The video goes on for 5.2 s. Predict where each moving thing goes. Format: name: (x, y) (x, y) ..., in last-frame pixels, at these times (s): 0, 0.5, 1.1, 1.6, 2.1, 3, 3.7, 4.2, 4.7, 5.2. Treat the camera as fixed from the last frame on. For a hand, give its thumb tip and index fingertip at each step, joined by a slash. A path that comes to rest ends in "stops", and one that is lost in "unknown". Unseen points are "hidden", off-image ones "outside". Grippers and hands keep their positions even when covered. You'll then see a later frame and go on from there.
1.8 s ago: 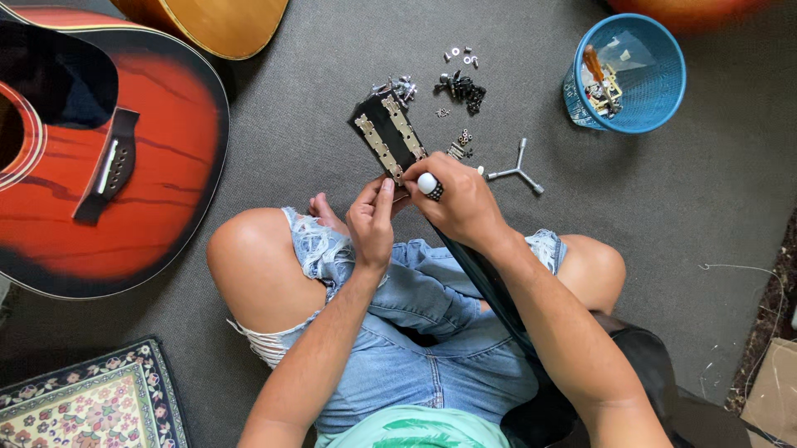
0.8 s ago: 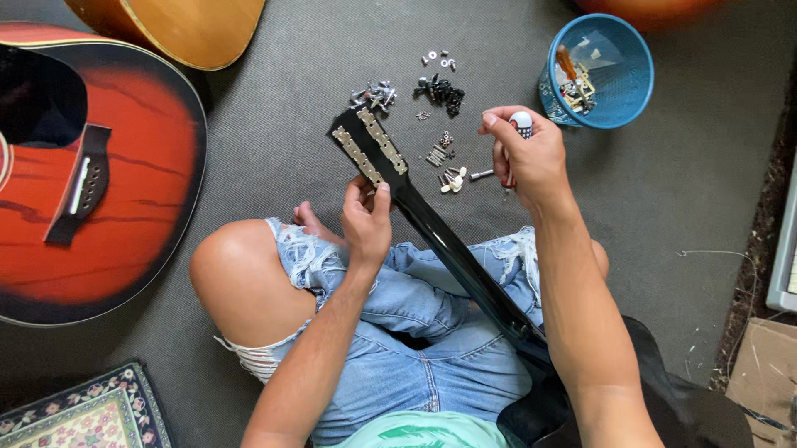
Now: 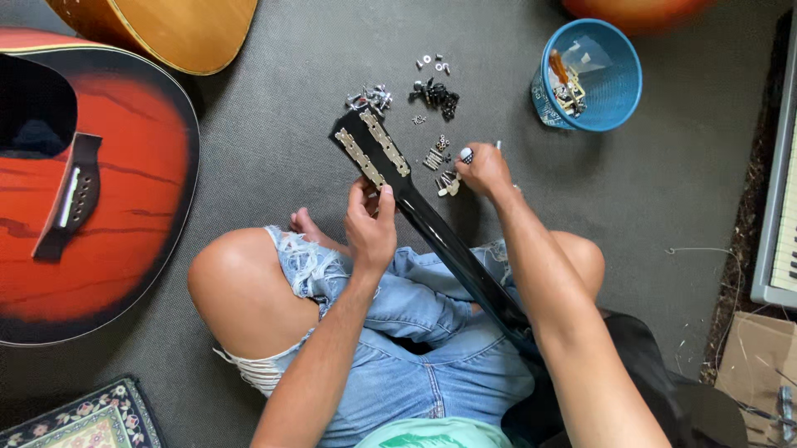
stars-and-stripes screwdriver: (466, 157) (477, 146) (470, 154) (462, 154) (452, 135) (482, 152) (422, 171) (417, 172) (409, 176) (397, 189)
left hand: (382, 186)/(375, 178) (382, 186)/(376, 179) (381, 190)/(372, 182) (378, 191)/(370, 185) (380, 191)/(372, 185) (386, 187)/(376, 177) (365, 186)/(368, 164) (364, 183)/(364, 166) stops
right hand: (457, 159)/(466, 162) (464, 150)/(466, 149) (461, 162)/(461, 154) (454, 162)/(455, 158) (439, 143)/(445, 144) (474, 123)/(462, 116) (417, 168)/(434, 149) (413, 171)/(430, 152) (409, 177)/(427, 156) (383, 196)/(398, 174)

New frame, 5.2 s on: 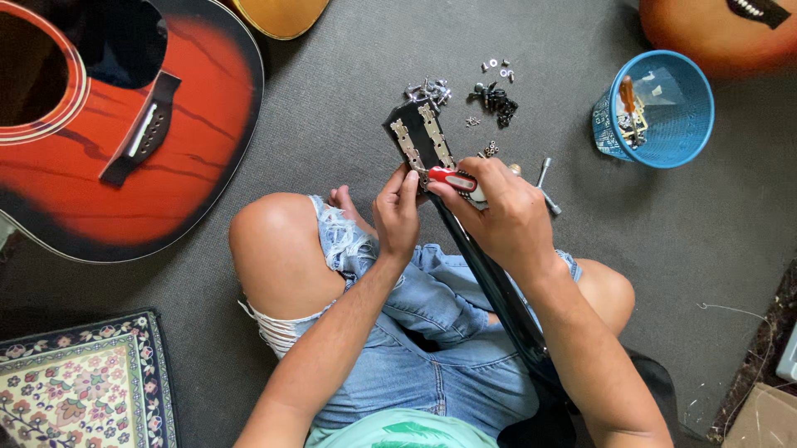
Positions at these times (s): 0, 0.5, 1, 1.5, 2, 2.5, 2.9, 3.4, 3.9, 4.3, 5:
stars-and-stripes screwdriver: (456, 182) (443, 176) (445, 175) (441, 174) (443, 179) (439, 181) (444, 177) (457, 173) stops
right hand: (439, 186)/(460, 167) (425, 179)/(438, 163) (435, 182)/(447, 162) (434, 174)/(440, 154) (430, 185)/(432, 160) (431, 196)/(434, 162) (429, 181)/(441, 155) (447, 176)/(462, 153) (440, 187)/(451, 151) (442, 192)/(453, 153) (432, 183)/(463, 146)

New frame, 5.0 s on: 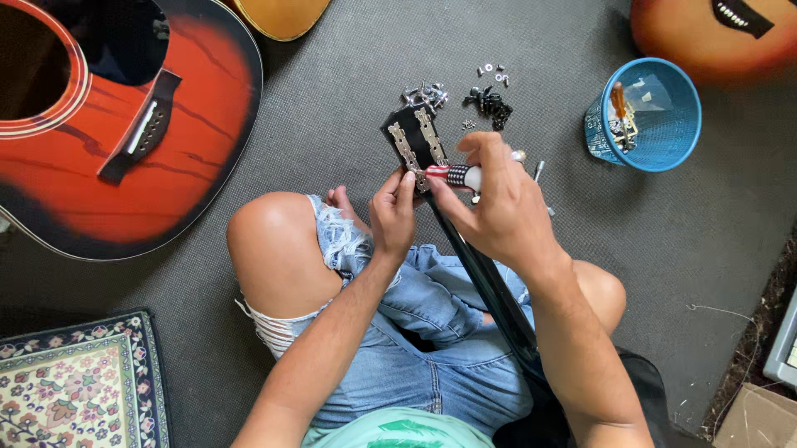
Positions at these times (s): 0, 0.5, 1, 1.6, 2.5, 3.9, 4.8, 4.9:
black guitar: (499, 299) (501, 299) (500, 299) (500, 301) (503, 300) (495, 293) (500, 332) (503, 342)
stars-and-stripes screwdriver: (453, 175) (468, 165) (473, 171) (441, 181) (486, 157) (511, 190) (521, 358) (529, 372)
left hand: (409, 176)/(411, 160) (410, 172)/(412, 156) (411, 173)/(411, 158) (408, 172)/(419, 160) (407, 171)/(417, 169) (404, 168)/(394, 155) (403, 209)/(392, 190) (414, 223)/(402, 205)
right hand: (431, 181)/(461, 145) (457, 167)/(475, 150) (447, 167)/(448, 163) (421, 175)/(422, 166) (457, 153)/(454, 146) (486, 198)/(502, 211) (505, 373)/(530, 360) (511, 385)/(538, 379)

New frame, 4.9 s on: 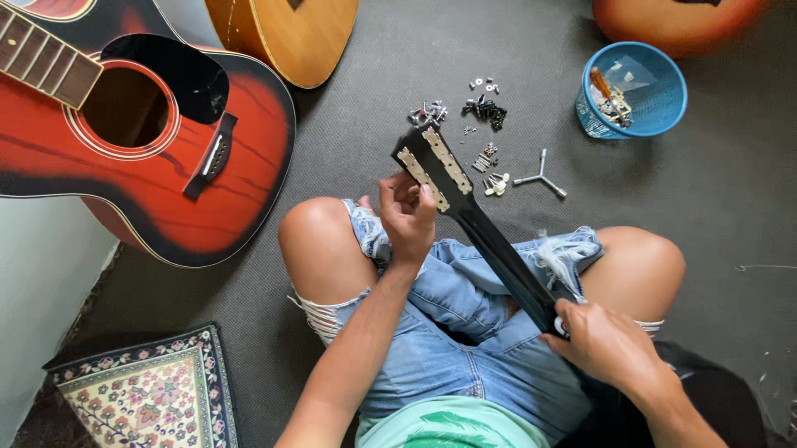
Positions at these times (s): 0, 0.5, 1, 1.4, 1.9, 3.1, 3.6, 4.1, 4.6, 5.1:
black guitar: (526, 289) (531, 306) (536, 283) (534, 275) stops
stars-and-stripes screwdriver: (562, 325) (565, 349) (560, 224) (533, 139) (476, 129) (457, 144) (453, 139) (448, 151) (443, 152) (439, 154)
left hand: (425, 191)/(413, 179) (432, 197)/(418, 190) (449, 176)/(437, 171) (446, 172)/(435, 168) (448, 172)/(435, 165) (449, 176)/(436, 165) (443, 178)/(435, 166) stops
right hand: (546, 340)/(573, 331) (545, 359)/(576, 352) (547, 239)/(539, 215) (520, 127)/(525, 110) (464, 127)/(482, 106) (447, 155)/(440, 129) (439, 146)/(448, 126) (445, 159)/(447, 147) (438, 160)/(443, 150) (446, 166)/(438, 148)

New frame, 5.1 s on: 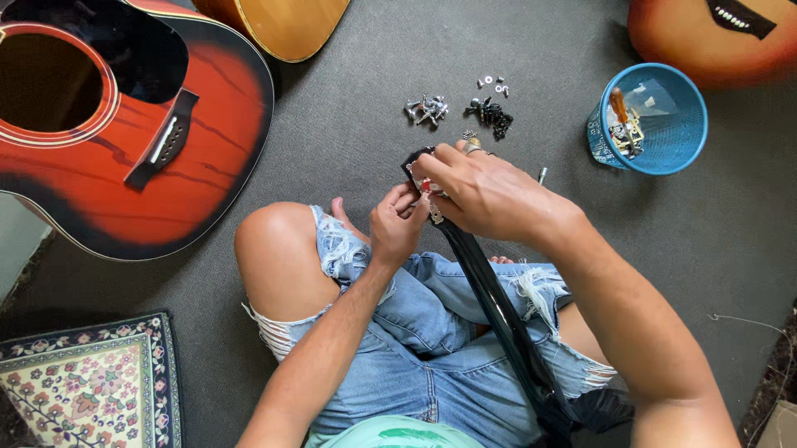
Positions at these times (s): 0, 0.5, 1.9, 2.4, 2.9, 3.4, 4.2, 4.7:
stars-and-stripes screwdriver: (427, 185) (431, 180) (434, 173) (432, 172) (433, 183) (439, 171) (467, 155) (446, 185)
right hand: (433, 201)/(427, 179) (421, 193)/(429, 166) (417, 183)/(439, 153) (419, 174)/(434, 158) (423, 199)/(429, 167) (421, 176)/(442, 155) (452, 167)/(461, 140) (432, 188)/(437, 183)

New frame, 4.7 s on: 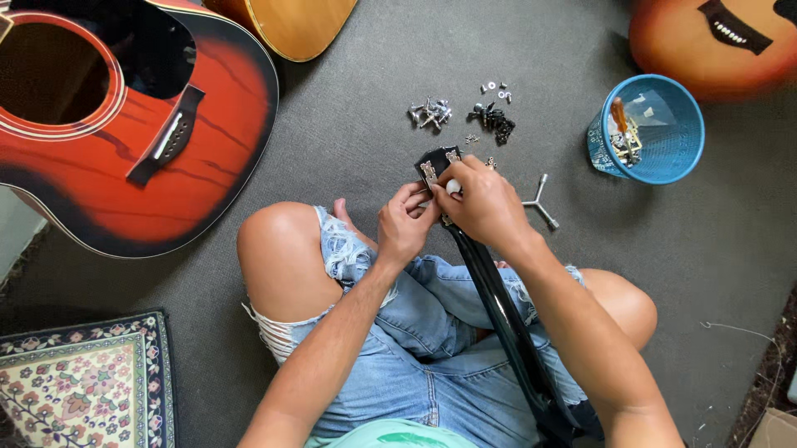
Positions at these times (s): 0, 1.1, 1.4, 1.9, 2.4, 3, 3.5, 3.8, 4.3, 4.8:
black guitar: (511, 324) (506, 322) (506, 319) (505, 318) (505, 317) (507, 324) (508, 326) (506, 320) (502, 311) (501, 305)
stars-and-stripes screwdriver: (453, 188) (447, 191) (450, 188) (451, 188) (452, 187) (466, 179) (512, 145) (497, 155) (485, 147) (472, 150)
right hand: (439, 191)/(444, 186) (437, 198)/(441, 188) (437, 194)/(443, 186) (437, 192)/(445, 185) (435, 193)/(441, 185) (448, 182)/(450, 174) (490, 150)/(488, 148) (481, 159)/(478, 155) (469, 151)/(470, 148) (458, 161)/(459, 159)

